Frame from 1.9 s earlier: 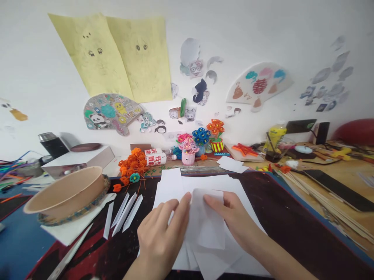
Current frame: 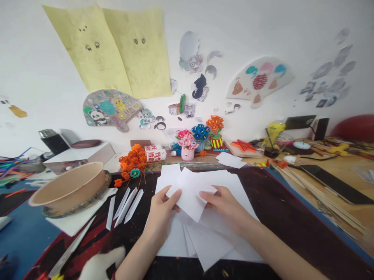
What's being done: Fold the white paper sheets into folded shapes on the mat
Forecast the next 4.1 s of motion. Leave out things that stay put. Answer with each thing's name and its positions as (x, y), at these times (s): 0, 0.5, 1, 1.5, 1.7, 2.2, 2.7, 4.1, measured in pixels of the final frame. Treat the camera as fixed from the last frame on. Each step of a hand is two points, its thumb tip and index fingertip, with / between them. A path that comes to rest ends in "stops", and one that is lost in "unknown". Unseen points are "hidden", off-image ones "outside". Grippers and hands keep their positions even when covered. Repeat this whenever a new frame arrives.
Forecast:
small white paper square: (191, 194) (199, 194) (201, 194) (201, 197) (202, 197) (198, 195) (201, 205) (205, 191)
left hand: (184, 191)/(184, 192) (187, 192)/(183, 193) (184, 186)/(184, 196) (185, 187)/(192, 196) (183, 186)/(193, 195) (194, 193)/(192, 201) (195, 196)/(193, 205) (188, 191)/(192, 202)
right hand: (199, 192)/(193, 190) (199, 192)/(198, 194) (198, 193)/(198, 197) (199, 195)/(202, 204) (200, 195)/(198, 199) (198, 193)/(197, 196) (195, 201)/(195, 206) (199, 194)/(195, 189)

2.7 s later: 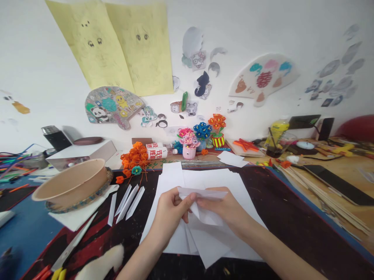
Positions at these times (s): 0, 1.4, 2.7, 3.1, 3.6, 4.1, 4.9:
small white paper square: (203, 203) (207, 189) (205, 191) (206, 188) (207, 185) (206, 188) (201, 197)
left hand: (197, 193)/(195, 203) (190, 188)/(194, 200) (191, 188)/(189, 196) (188, 184)/(189, 191) (193, 187)/(192, 191) (197, 189)/(193, 198) (196, 192)/(190, 201)
right hand: (198, 198)/(197, 203) (202, 191)/(197, 186) (200, 189)/(197, 189) (202, 186)/(199, 187) (203, 186)/(199, 188) (201, 188)/(198, 195) (197, 195)/(200, 204)

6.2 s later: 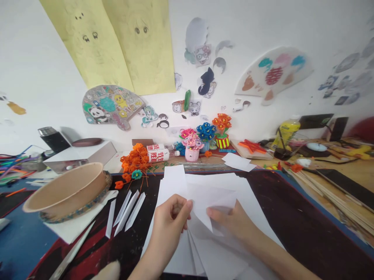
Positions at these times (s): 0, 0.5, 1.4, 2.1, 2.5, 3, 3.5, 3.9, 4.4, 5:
small white paper square: (210, 206) (212, 205) (214, 206) (215, 208) (213, 206) (214, 217) (213, 209) (214, 203) (216, 204) (216, 211)
left hand: (195, 200)/(190, 214) (194, 200)/(189, 215) (195, 201)/(195, 214) (196, 202)/(194, 212) (197, 201)/(195, 211) (203, 207)/(200, 217) (197, 205)/(196, 230) (195, 200)/(202, 226) (195, 202)/(196, 217) (201, 208)/(197, 222)
right hand: (206, 208)/(201, 202) (205, 206)/(198, 197) (207, 207)/(202, 197) (208, 207)/(202, 207) (209, 207)/(207, 213) (207, 212)/(220, 229) (207, 208)/(200, 201) (210, 207)/(203, 199) (211, 206)/(205, 192) (210, 208)/(213, 219)

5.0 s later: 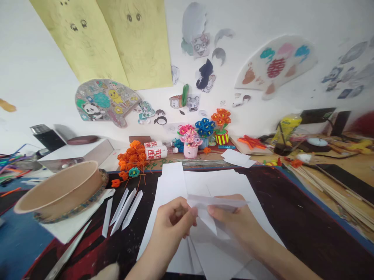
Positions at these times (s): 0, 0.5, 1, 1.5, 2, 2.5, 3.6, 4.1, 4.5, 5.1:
small white paper square: (214, 210) (213, 213) (214, 217) (214, 214) (213, 210) (208, 212) (206, 192) (207, 192) (210, 194) (212, 197)
left hand: (199, 207)/(194, 222) (205, 211)/(201, 226) (208, 215)/(202, 232) (211, 220)/(204, 236) (212, 221)/(206, 236) (199, 208)/(190, 222) (186, 208)/(184, 183) (187, 218)/(202, 205) (188, 221)/(207, 209) (191, 225)/(212, 218)
right hand: (208, 207)/(211, 218) (208, 204)/(221, 222) (205, 208)/(213, 225) (206, 202)/(216, 220) (206, 201)/(209, 211) (205, 197)/(204, 196) (209, 192)/(217, 211) (207, 191)/(214, 206) (211, 190)/(210, 198) (215, 193)/(211, 197)

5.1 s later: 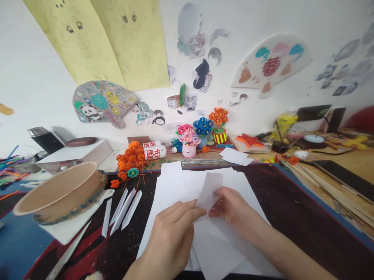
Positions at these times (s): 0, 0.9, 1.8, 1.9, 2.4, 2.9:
small white paper square: (209, 194) (208, 208) (210, 232) (208, 229) (211, 224) (211, 205)
left hand: (189, 222)/(209, 215) (196, 208)/(197, 197) (198, 219)/(202, 228) (197, 219)/(202, 227) (188, 224)/(194, 230) (199, 211)/(199, 214)
right hand: (212, 190)/(208, 195) (201, 210)/(198, 199) (200, 215)/(201, 218) (200, 216)/(200, 220) (209, 208)/(211, 214) (212, 192)/(214, 198)

